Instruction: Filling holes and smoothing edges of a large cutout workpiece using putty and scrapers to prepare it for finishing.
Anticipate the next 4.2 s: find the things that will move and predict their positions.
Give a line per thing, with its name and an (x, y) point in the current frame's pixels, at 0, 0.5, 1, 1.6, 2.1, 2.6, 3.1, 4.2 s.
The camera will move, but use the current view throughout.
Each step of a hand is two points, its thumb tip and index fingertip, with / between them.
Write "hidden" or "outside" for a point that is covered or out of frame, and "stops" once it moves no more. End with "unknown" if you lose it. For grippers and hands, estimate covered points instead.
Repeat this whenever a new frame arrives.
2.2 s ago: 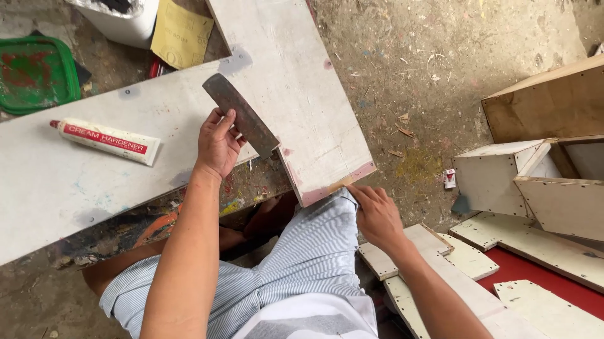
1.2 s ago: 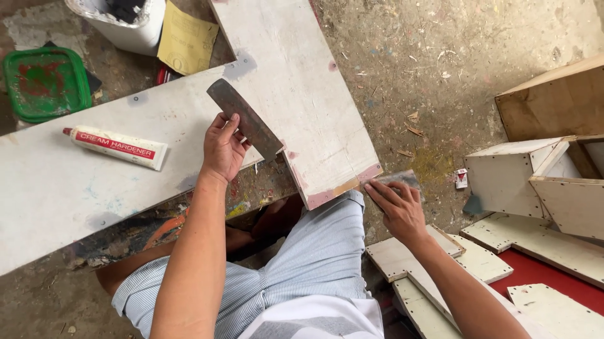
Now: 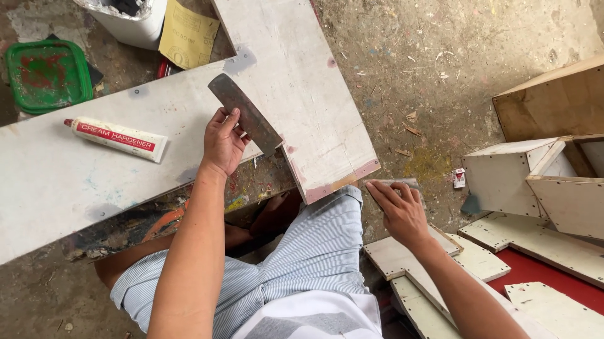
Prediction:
wide rectangular metal scraper: (396, 188) (392, 175) (378, 150) (428, 162) (399, 155) (419, 178) (390, 165) (400, 174)
right hand: (388, 204)/(368, 186) (383, 195)/(363, 179) (381, 176)/(359, 175) (425, 181)/(402, 177) (397, 180)/(374, 172) (416, 194)/(396, 184) (386, 178)/(376, 161) (391, 192)/(371, 178)

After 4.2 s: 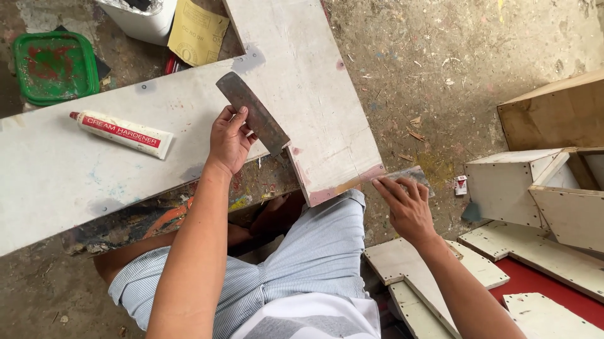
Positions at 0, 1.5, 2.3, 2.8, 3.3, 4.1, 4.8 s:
long narrow metal blade: (253, 113) (253, 112) (243, 173) (185, 224) (164, 210) (222, 212) (133, 189)
wide rectangular metal scraper: (404, 182) (434, 178) (342, 168) (254, 164) (250, 239) (286, 168) (278, 169)
left hand: (246, 109)/(242, 112) (246, 108)/(241, 117) (238, 171)/(233, 161) (140, 203)/(174, 214) (111, 190)/(153, 195) (188, 175)/(223, 199) (61, 217)/(94, 186)
right hand: (395, 199)/(374, 184) (435, 199)/(409, 194) (362, 165)/(359, 150) (287, 160)/(271, 150) (242, 215)/(222, 197) (280, 155)/(272, 153) (283, 154)/(278, 146)

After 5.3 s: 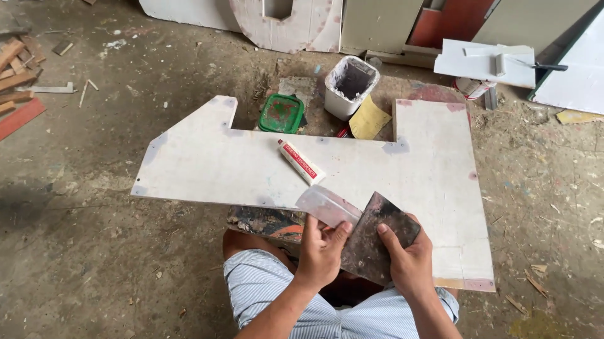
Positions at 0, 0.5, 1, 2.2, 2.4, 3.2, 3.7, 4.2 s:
long narrow metal blade: (330, 208) (357, 230) (340, 225) (324, 281) (338, 232) (352, 239) (340, 227) (404, 293)
wide rectangular metal scraper: (377, 239) (390, 244) (397, 250) (354, 263) (396, 245) (415, 219) (383, 288) (454, 237)
left hand: (347, 228)/(335, 206) (365, 245)/(368, 229) (331, 211)/(334, 226) (357, 223)/(375, 232) (327, 204)/(330, 223) (336, 209)/(333, 231) (323, 200)/(322, 223) (398, 253)/(392, 267)
right hand: (382, 227)/(385, 225) (392, 230)/(399, 228) (401, 237)/(408, 231) (360, 244)/(363, 237) (399, 241)/(401, 230) (434, 229)/(436, 210) (383, 267)/(389, 287) (443, 215)/(420, 216)

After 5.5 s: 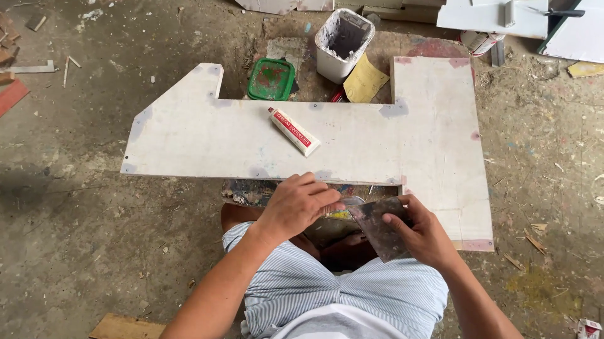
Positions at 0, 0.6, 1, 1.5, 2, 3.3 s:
long narrow metal blade: (342, 204) (348, 232) (346, 227) (342, 229) (320, 222) (329, 249)
wide rectangular metal scraper: (385, 227) (396, 219) (402, 280) (393, 286) (387, 291) (373, 254)
left hand: (343, 205)/(334, 201) (348, 235)/(337, 223) (345, 229)/(335, 220) (343, 232)/(333, 223) (324, 213)/(311, 221) (354, 227)/(354, 224)
right hand: (385, 218)/(384, 207) (399, 209)/(400, 203) (372, 230)/(362, 224) (357, 245)/(351, 229) (348, 249)/(342, 246) (359, 232)/(371, 242)

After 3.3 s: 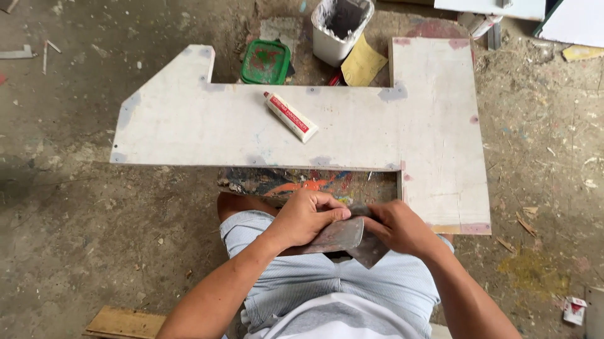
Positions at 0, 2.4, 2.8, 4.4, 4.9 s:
long narrow metal blade: (326, 237) (204, 214) (230, 226) (220, 273) (230, 265)
wide rectangular metal scraper: (370, 241) (526, 210) (532, 188) hidden (519, 154)
white wooden number one cutout: (332, 127) (348, 127) (357, 122) (375, 107) (386, 97)
left hand: (351, 214)/(351, 211) (198, 186)/(205, 192) (224, 205)/(227, 205) (220, 248)/(200, 235) (235, 234)/(210, 224)
right hand: (356, 219)/(368, 229) (540, 198)/(520, 203) (539, 178)/(520, 181) unknown

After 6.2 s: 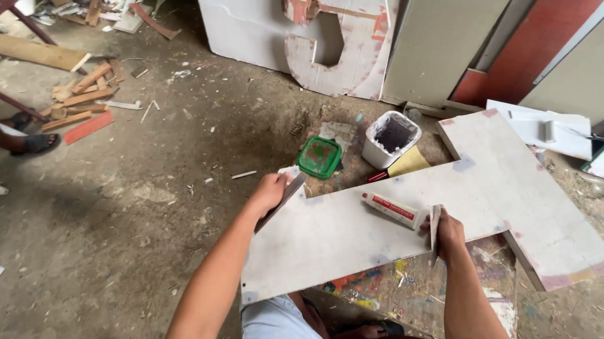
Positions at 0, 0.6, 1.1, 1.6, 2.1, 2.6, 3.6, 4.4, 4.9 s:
long narrow metal blade: (281, 201) (319, 171) (332, 230) (378, 282) (384, 240) stops
wide rectangular metal scraper: (435, 234) (423, 237) (421, 236) (423, 236) (423, 237) (423, 237) stops
cream hardener tube: (394, 210) (394, 210) (394, 210) (394, 210) (394, 210) (394, 210) (394, 215) (343, 221) (325, 220)
green plastic lid: (319, 157) (338, 166) stops
left hand: (286, 176)/(290, 185) (322, 151)/(315, 157) (357, 210)/(348, 222) (377, 260)/(365, 239) (375, 231)/(359, 210) (387, 177)/(359, 148) (379, 219)/(385, 205) (349, 229)/(347, 229) (317, 221)/(329, 222)
right hand: (441, 207)/(424, 219) (430, 210)/(427, 221) (433, 212)/(426, 223) (438, 209)/(428, 223) (431, 211)/(428, 228) (426, 210)/(426, 217) stops

